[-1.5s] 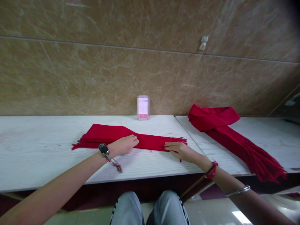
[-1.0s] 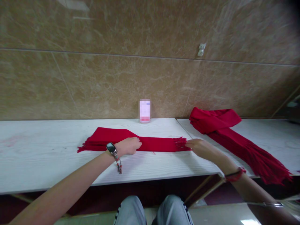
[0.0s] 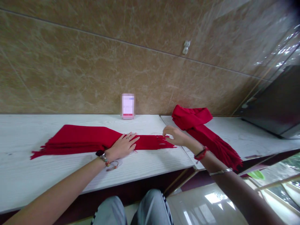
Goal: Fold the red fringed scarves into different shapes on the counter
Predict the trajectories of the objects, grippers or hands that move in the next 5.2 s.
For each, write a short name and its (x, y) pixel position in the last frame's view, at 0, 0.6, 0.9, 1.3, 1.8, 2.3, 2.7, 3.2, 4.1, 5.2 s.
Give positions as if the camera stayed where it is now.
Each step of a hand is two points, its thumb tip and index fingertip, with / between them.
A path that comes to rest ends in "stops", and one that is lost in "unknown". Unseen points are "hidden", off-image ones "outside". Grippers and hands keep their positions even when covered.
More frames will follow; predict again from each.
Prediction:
red fringed scarf: (105, 140) (103, 139) (107, 139) (105, 140) (107, 139) (110, 140) (109, 140) (108, 140) (113, 141) (75, 137)
left hand: (135, 145)/(139, 138) (135, 145)/(139, 138) (135, 145)/(139, 138) (135, 145)/(139, 138) (131, 139)/(135, 134) (129, 142)/(132, 136) (134, 146)/(138, 140) (133, 145)/(138, 139) (123, 140)/(125, 135) (47, 114)/(48, 110)
right hand: (167, 139)/(164, 140) (168, 136)/(164, 137) (167, 138)/(166, 140) (160, 148)/(158, 151) (153, 148)/(150, 151) (158, 151)/(156, 153) (160, 143)/(157, 145) (169, 138)/(167, 139) (149, 139)/(148, 135) (59, 110)/(57, 108)

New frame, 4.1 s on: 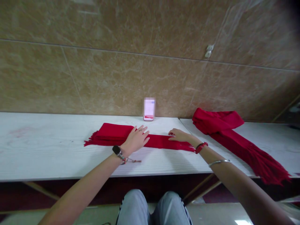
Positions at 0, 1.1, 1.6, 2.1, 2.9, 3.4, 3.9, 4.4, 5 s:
red fringed scarf: (138, 137) (113, 131) (113, 135) (110, 135) (109, 135) (105, 134) stops
left hand: (148, 137)/(148, 133) (100, 112)/(97, 110) (98, 124)/(89, 120) (88, 121)/(92, 122) (101, 124)/(102, 117) (124, 137)/(124, 138) (125, 137)/(120, 128) (126, 136)/(125, 136) (130, 145)/(129, 132)
right hand: (170, 139)/(168, 135) (104, 110)/(102, 108) (128, 124)/(128, 120) (131, 129)/(128, 123) (125, 124)/(124, 114) (130, 125)/(127, 115) (128, 122)/(126, 111) (130, 126)/(127, 114) (130, 127)/(125, 119)

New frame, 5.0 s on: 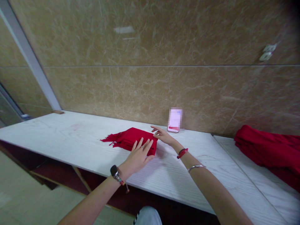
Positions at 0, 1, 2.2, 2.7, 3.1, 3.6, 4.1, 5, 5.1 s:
red fringed scarf: (133, 139) (164, 148) (170, 145) (173, 148) (173, 148) (175, 148) (172, 147) stops
left hand: (153, 155)/(153, 142) (155, 138)/(155, 133) (148, 127)/(150, 129) (173, 133)/(179, 127) (171, 149)/(167, 129) (169, 147)/(169, 128) (166, 148)/(170, 137) (163, 158)/(165, 142) (162, 158)/(164, 143)
right hand: (154, 136)/(150, 127) (172, 151)/(167, 141) (155, 137)/(153, 134) (198, 139)/(198, 133) (174, 147)/(169, 140) (181, 141)/(172, 136) (188, 145)/(176, 142) (181, 157)/(173, 144) (183, 158)/(175, 144)

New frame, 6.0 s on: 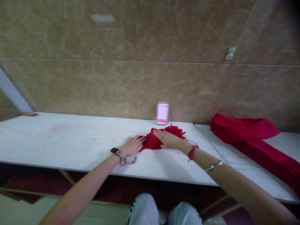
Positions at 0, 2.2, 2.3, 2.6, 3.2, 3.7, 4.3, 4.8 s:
red fringed scarf: (157, 139) (151, 132) (151, 133) (151, 132) (146, 130) (152, 137) (153, 136) (155, 134)
left hand: (142, 145)/(147, 140) (148, 130)/(158, 124) (147, 127)/(156, 120) (139, 124)/(146, 117) (129, 121)/(132, 112) (137, 132)/(140, 125) (136, 131)/(136, 125) (151, 133)/(151, 129)
right hand: (160, 146)/(152, 134) (160, 152)/(156, 148) (164, 154)/(159, 147) (187, 156)/(180, 149) (169, 151)/(163, 145) (165, 140)/(162, 133) (173, 143)/(168, 137) (180, 138)/(175, 133)

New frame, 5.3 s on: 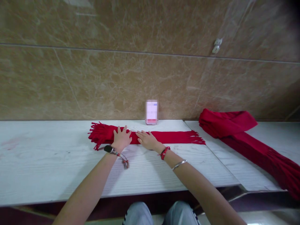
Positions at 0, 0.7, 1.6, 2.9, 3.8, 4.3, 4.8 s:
red fringed scarf: (138, 137) (139, 136) (137, 134) (138, 137) (139, 139) (142, 135) (144, 134)
left hand: (131, 137)/(130, 132) (133, 134)/(134, 129) (143, 141)/(145, 134) (98, 123)/(101, 126) (91, 121)/(96, 126) (110, 120)/(112, 121) (128, 138)/(129, 126)
right hand: (138, 139)/(135, 133) (181, 134)/(178, 129) (190, 132)/(188, 129) (114, 137)/(114, 127) (111, 129)/(105, 127) unknown

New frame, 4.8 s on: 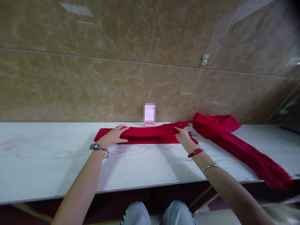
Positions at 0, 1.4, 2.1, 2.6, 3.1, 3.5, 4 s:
red fringed scarf: (143, 135) (140, 135) (138, 135) (137, 136) (135, 135) stops
left hand: (128, 139)/(129, 127) (128, 134)/(135, 134) (165, 140)/(166, 135) (163, 140)/(164, 135) stops

